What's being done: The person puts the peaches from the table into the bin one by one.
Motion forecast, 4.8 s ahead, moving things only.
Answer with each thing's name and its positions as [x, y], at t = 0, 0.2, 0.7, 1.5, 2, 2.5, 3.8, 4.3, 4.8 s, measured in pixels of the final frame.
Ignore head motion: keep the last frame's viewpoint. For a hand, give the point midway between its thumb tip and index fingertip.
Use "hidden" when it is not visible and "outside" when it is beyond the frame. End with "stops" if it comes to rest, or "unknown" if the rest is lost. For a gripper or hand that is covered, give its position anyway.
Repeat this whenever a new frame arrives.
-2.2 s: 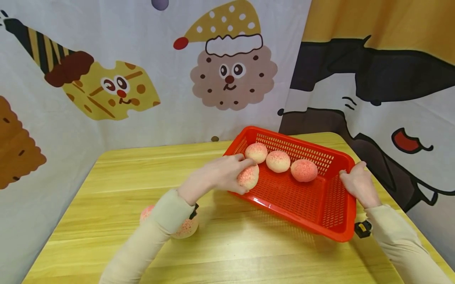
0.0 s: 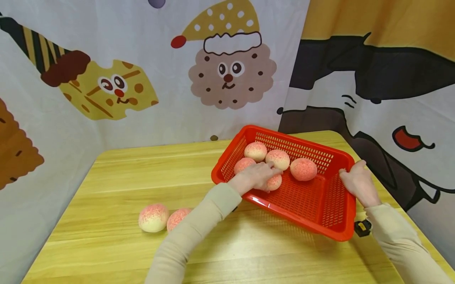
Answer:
pink and cream peach: [154, 218] [154, 218] [154, 218] [154, 218] [154, 218] [154, 218] [162, 206] [178, 196] [211, 183]
left hand: [279, 182] [279, 179] [265, 174] [224, 180] [190, 191] [170, 208] [171, 199] [187, 187] [220, 176]

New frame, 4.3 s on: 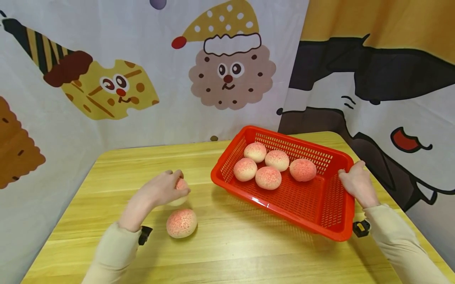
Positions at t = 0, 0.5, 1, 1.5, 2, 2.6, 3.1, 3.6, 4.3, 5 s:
pink and cream peach: [176, 192] [209, 180] [248, 176] [281, 182] [294, 187] [296, 192] [294, 193] stops
left hand: [187, 185] [219, 175] [259, 173] [290, 180] [305, 187] [308, 195] [306, 197] [303, 191] [280, 181] [230, 188]

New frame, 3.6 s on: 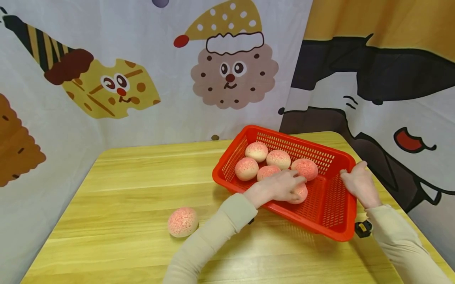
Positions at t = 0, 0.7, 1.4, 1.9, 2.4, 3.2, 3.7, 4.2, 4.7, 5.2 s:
pink and cream peach: [183, 222] [183, 222] [183, 222] [183, 222] [184, 222] [191, 220] [209, 210] [232, 202] [257, 192] [285, 187]
left hand: [306, 191] [282, 181] [232, 187] [210, 205] [195, 227] [199, 226] [217, 215] [238, 206] [263, 195] [293, 190]

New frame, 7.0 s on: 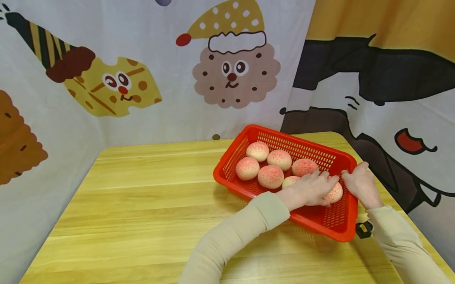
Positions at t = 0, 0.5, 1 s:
left hand: [337, 193] [332, 189] [326, 189]

